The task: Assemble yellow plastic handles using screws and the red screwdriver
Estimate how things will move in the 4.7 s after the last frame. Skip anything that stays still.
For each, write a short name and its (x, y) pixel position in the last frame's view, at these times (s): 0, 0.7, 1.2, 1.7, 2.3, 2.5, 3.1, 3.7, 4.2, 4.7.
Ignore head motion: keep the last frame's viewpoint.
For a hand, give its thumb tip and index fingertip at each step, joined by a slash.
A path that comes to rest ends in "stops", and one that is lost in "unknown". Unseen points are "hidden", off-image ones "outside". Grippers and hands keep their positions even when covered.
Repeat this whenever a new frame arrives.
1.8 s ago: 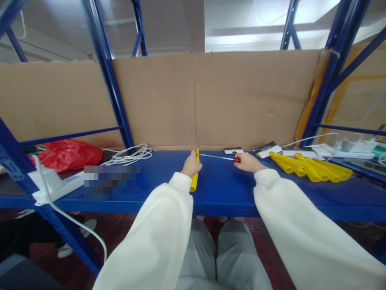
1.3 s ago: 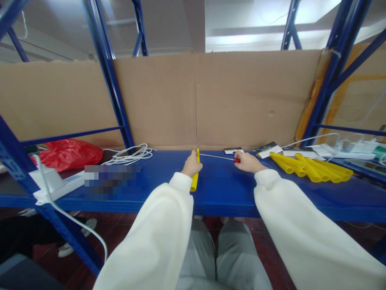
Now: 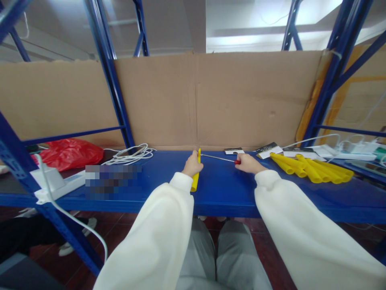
red screwdriver: (235, 162) (235, 161) (234, 162) (235, 162) (234, 166) (233, 166) (221, 165) (227, 168) stops
small screw: hidden hidden hidden hidden hidden hidden hidden (206, 155) (207, 156) (243, 149)
right hand: (237, 164)/(236, 163) (237, 164)/(235, 163) (237, 165)/(235, 163) (237, 165)/(235, 163) (238, 168)/(234, 167) (237, 169)/(232, 167) (220, 165)/(214, 161) (206, 155)/(204, 157) (208, 156)/(206, 158) (243, 149)/(240, 151)

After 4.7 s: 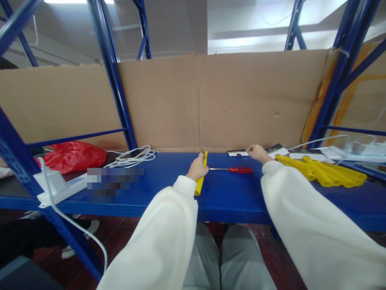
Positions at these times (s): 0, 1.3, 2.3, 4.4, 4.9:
small screw: (247, 151) (239, 162) stops
left hand: (206, 168)/(206, 159) (206, 168)/(207, 159) (206, 168)/(202, 149) (220, 167)/(212, 143) (220, 167)/(213, 144)
right hand: (247, 151)/(244, 153) (248, 163)/(242, 162) (248, 162)/(240, 158) (256, 153)/(253, 154) unknown

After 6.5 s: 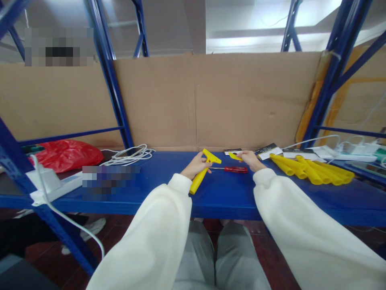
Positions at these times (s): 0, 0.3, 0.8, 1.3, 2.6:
left hand: (214, 165)/(210, 152) (214, 165)/(210, 152) (214, 165)/(210, 153) (215, 166)/(210, 153) (219, 168)/(219, 157)
right hand: (236, 155)/(234, 155) (235, 157)/(232, 158) (226, 163)/(226, 166) (225, 162)/(225, 162) (213, 161)/(215, 160)

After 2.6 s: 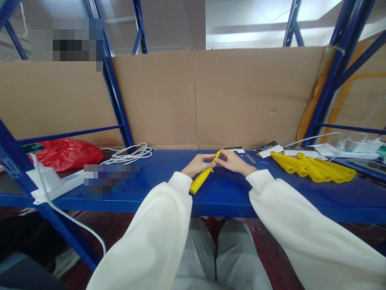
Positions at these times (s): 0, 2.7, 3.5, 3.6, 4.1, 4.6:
yellow plastic scraper handle: (204, 173) (217, 152) stops
yellow plastic scraper handle: (283, 163) (281, 161) (221, 140) (213, 149) (203, 145) (197, 149)
black and white packaging card: (269, 148) (269, 148) (207, 135) (203, 145) (212, 147) (205, 147)
left hand: (219, 166)/(219, 155) (225, 155)/(220, 151) (202, 144)/(200, 141) (202, 146)/(202, 144) (213, 146)/(212, 147) (192, 136)/(198, 139)
right hand: (213, 160)/(215, 158) (278, 157)/(280, 157) (228, 146)/(226, 140) (221, 151)/(217, 145) (213, 150)/(217, 137) (210, 146)/(215, 152)

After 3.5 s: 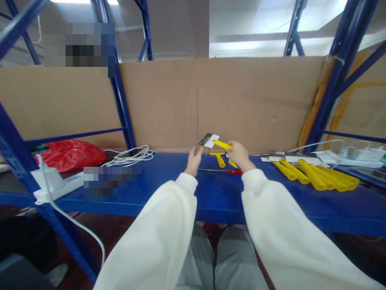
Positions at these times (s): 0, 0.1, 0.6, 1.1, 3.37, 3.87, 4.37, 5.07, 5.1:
yellow plastic scraper handle: (222, 145) (214, 154) (204, 151) (198, 154) (198, 157) (199, 158) (200, 158) stops
black and white packaging card: (209, 140) (204, 150) (213, 152) (207, 152) hidden (233, 155) (231, 155) (234, 154) (234, 153)
left hand: (203, 149)/(201, 146) (204, 150)/(203, 149) (214, 151)/(213, 152) (193, 141)/(200, 144) (203, 155)/(200, 154) (203, 155)/(201, 154) (205, 156)/(202, 155) (210, 156)/(206, 155) (210, 156)/(206, 155)
right hand: (229, 151)/(227, 146) (222, 156)/(218, 150) (214, 155)/(219, 142) (211, 151)/(216, 157) unknown

